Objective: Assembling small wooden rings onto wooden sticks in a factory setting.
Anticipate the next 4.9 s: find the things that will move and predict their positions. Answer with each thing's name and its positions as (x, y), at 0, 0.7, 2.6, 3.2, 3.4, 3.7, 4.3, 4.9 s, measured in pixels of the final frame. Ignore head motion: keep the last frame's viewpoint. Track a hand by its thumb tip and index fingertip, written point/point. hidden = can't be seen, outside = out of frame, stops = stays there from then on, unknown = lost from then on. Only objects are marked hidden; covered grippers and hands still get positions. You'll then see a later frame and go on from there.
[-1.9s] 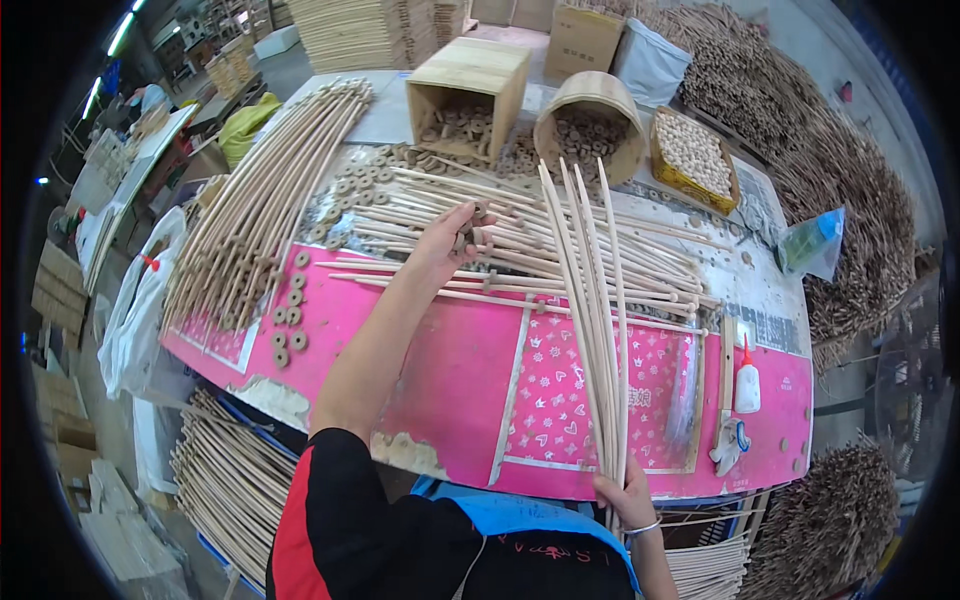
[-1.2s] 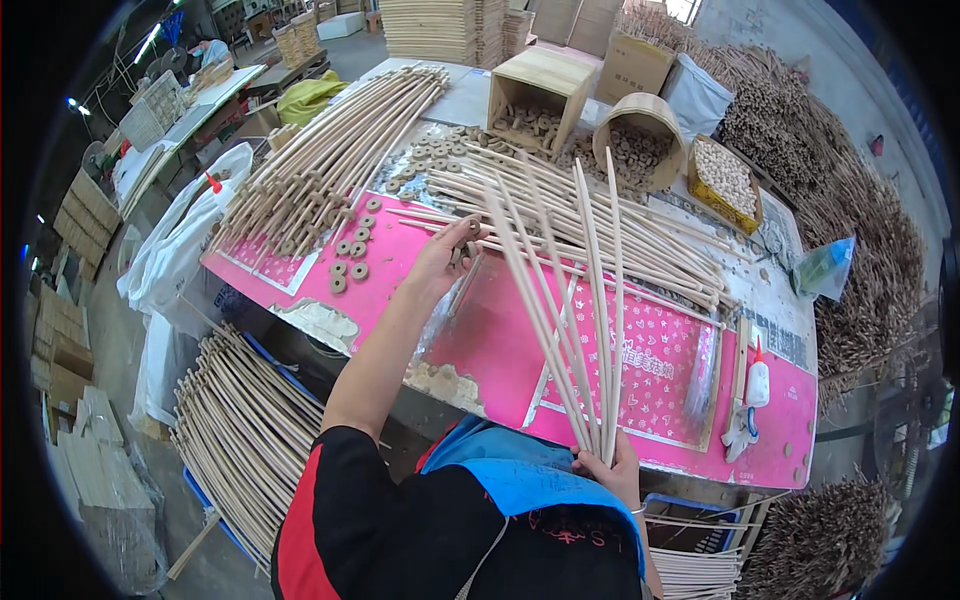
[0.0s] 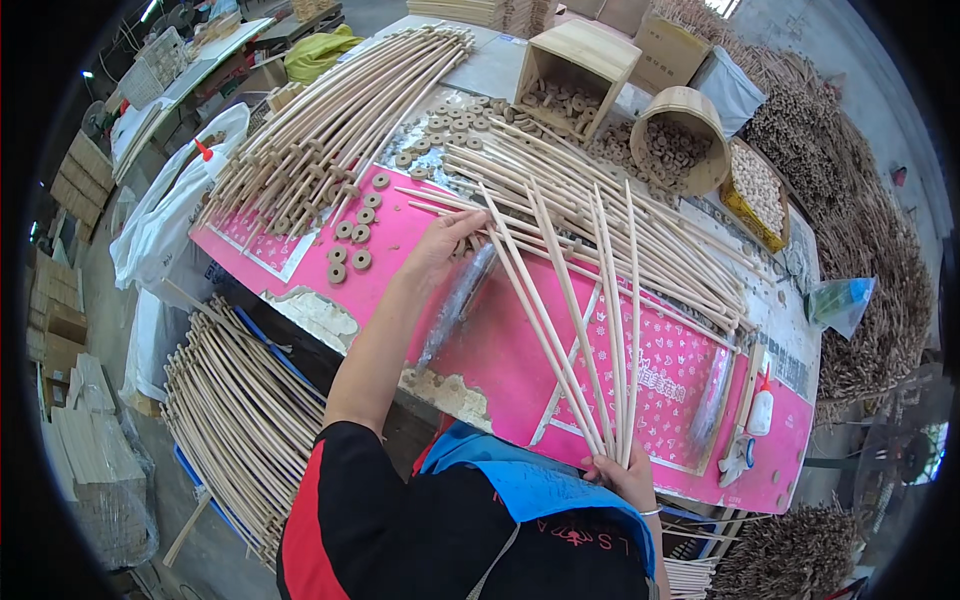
bundle of long wooden sticks: (585, 330) (599, 292) (598, 289) (574, 289) (566, 294) (561, 299) (563, 298) (598, 290)
handful of small wooden rings: (466, 243) (443, 223) (512, 285) (435, 193) (438, 194) (437, 200) (437, 199) hidden
left hand: (480, 211)/(490, 215) (431, 195)/(453, 195) (514, 243)/(518, 249) (427, 169)/(441, 165) (429, 166)/(445, 164) (437, 168)/(449, 164) (448, 176)/(453, 169) (421, 196)/(422, 191)
right hand: (599, 457)/(605, 441) (622, 422)/(630, 405) (614, 397)/(629, 385) (619, 413)/(634, 396) (615, 423)/(628, 403) (612, 427)/(623, 409) (608, 419)/(619, 402) (617, 407)/(630, 396)

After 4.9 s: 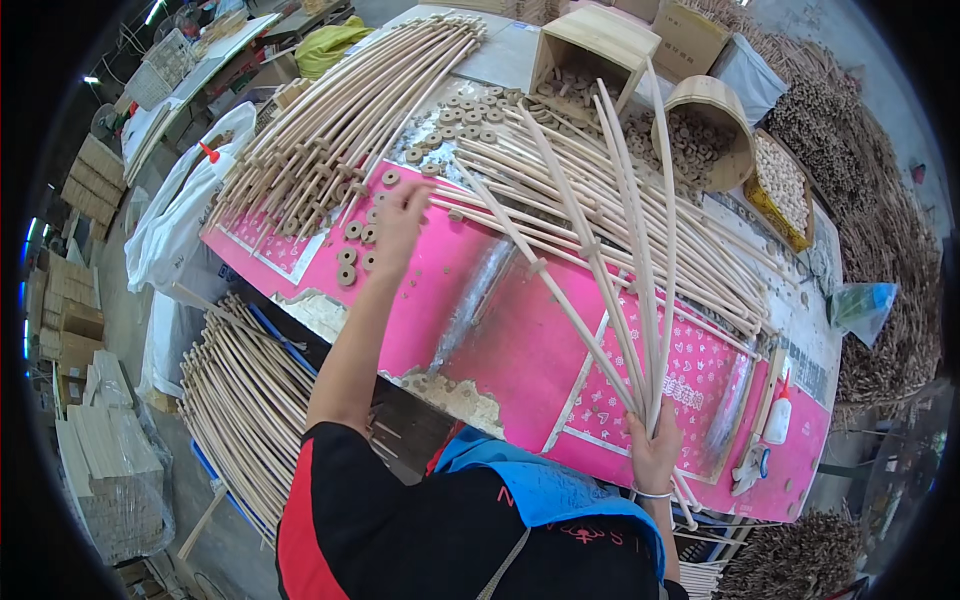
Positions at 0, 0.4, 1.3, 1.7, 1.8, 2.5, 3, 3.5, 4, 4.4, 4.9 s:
bundle of long wooden sticks: (618, 292) (608, 289) (581, 301) (583, 303) (584, 297) (617, 241) (659, 211) (621, 307) (591, 325) (601, 313) (590, 320)
handful of small wooden rings: hidden hidden (440, 179) (444, 186) (463, 199) hidden hidden (508, 234) (494, 234) (531, 265) (457, 224)
left hand: (434, 194)/(435, 188) (468, 218)/(451, 204) (462, 151)/(478, 140) (470, 159)/(488, 159) (489, 176)/(506, 178) (559, 270)/(570, 268) (582, 308)/(587, 305) (498, 202)/(519, 204) (488, 187)/(509, 188) (544, 239)/(549, 232) (454, 199)/(462, 186)
right hand: (633, 415)/(647, 404) (627, 420)/(638, 408) (623, 432)/(636, 417) (619, 428)/(633, 412) (620, 420)/(633, 403) (650, 322)/(660, 306) (689, 302)/(688, 294) (649, 431)/(642, 425) (633, 455)/(626, 447) (630, 426)/(625, 418) (635, 435)/(633, 425)

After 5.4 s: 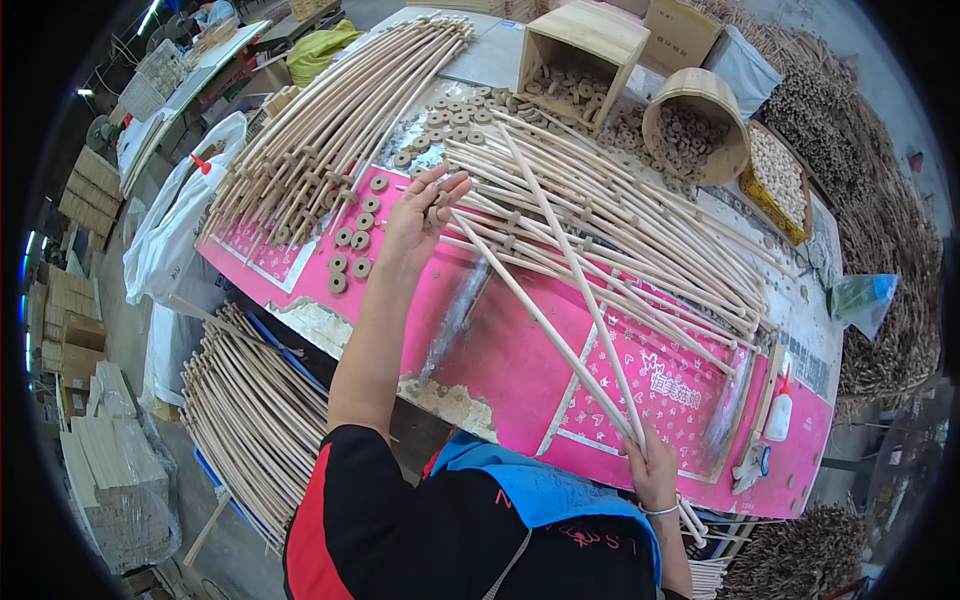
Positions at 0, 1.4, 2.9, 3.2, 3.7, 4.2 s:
bundle of long wooden sticks: (573, 330) (614, 292) (556, 314) (576, 289) (606, 266) hidden
handful of small wooden rings: (437, 211) (508, 254) (422, 164) (496, 234) (523, 302) hidden
left hand: (431, 182)/(442, 167) (495, 200)/(510, 192) (418, 136)/(438, 132) (525, 217)/(539, 208) (540, 298)/(547, 288) (554, 269)/(558, 277)
right hand: (630, 442)/(630, 432) (638, 392)/(640, 385) (640, 423)/(639, 400) (643, 392)/(645, 365) (642, 310)/(657, 272) (630, 304)/(638, 272)

